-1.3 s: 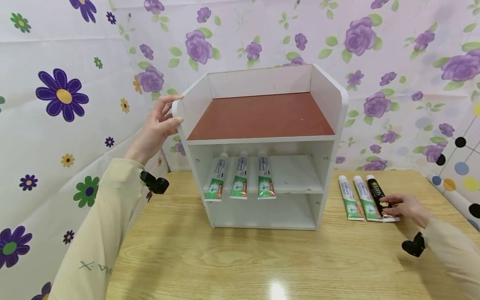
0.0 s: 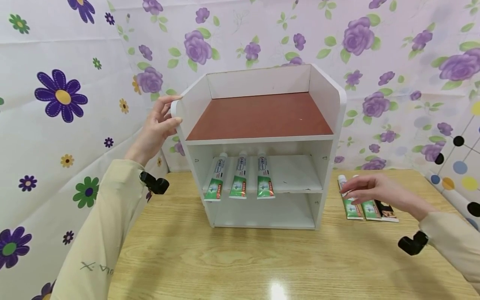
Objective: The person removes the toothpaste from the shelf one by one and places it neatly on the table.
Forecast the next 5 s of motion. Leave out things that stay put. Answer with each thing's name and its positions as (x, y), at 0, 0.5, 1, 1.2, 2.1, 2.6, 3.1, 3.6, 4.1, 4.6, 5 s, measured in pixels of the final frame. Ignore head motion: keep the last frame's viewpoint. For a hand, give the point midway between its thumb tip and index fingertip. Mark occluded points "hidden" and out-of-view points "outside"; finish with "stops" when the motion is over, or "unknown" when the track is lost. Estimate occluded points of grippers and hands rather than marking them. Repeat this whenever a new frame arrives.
green and white toothpaste tube: (264, 178) (264, 178) (264, 178) (264, 178) (263, 177) (263, 177) (264, 177) (275, 181) (288, 195) (305, 209) (337, 217)
right hand: (343, 189) (315, 198) (285, 185) (274, 183) (257, 179) (254, 178) (257, 177) (270, 181) (291, 197) (310, 209) (339, 213)

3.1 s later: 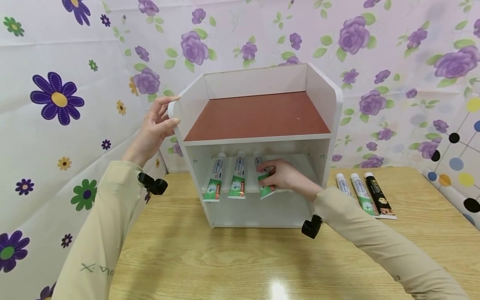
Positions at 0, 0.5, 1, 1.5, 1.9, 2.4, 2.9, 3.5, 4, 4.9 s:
green and white toothpaste tube: (263, 177) (273, 180) (286, 194) (303, 208) (336, 215) (364, 218) (388, 218) (392, 199) (396, 191) (397, 195)
right hand: (255, 177) (268, 181) (289, 196) (308, 208) (337, 211) (365, 213) (388, 213) (389, 198) (387, 190) (387, 192)

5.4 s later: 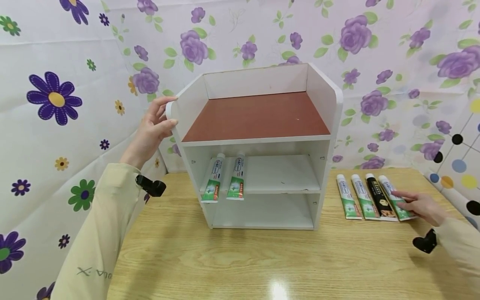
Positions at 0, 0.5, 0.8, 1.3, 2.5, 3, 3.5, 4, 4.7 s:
right hand: (386, 196) (383, 195) (385, 196) (388, 198) (342, 201) (311, 209) (280, 202) (264, 187) (239, 175)

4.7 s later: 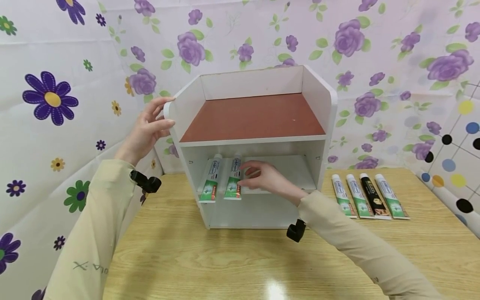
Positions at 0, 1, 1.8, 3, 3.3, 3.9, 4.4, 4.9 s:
green and white toothpaste tube: (234, 178) (231, 179) (241, 176) (278, 220) (298, 227) (332, 233) (353, 235) (371, 231)
right hand: (236, 175) (227, 176) (238, 175) (282, 217) (302, 222) (333, 227) (353, 228) (370, 226)

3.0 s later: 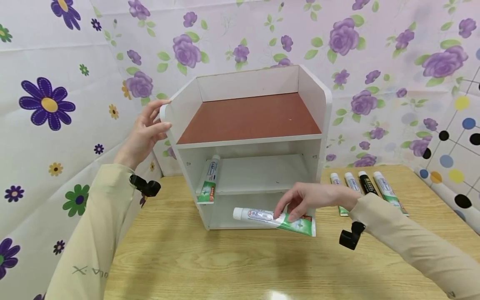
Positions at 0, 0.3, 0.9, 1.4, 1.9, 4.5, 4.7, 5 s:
green and white toothpaste tube: (275, 219) (295, 226) (330, 231) (351, 232) (369, 228) hidden (399, 192) (402, 193)
right hand: (279, 216) (299, 221) (331, 225) (351, 226) (368, 224) unknown

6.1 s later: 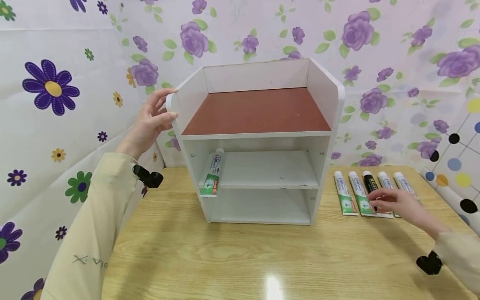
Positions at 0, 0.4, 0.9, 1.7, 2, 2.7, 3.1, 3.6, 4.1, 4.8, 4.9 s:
green and white toothpaste tube: (213, 173) (213, 173) (213, 173) (213, 173) (213, 173) (213, 173) (213, 173) (213, 174) (222, 177) (239, 186) (245, 189)
right hand: (364, 198) (336, 209) (302, 215) (251, 183) (232, 177) (210, 174) (207, 174) (207, 174) (215, 176) (237, 186) (244, 189)

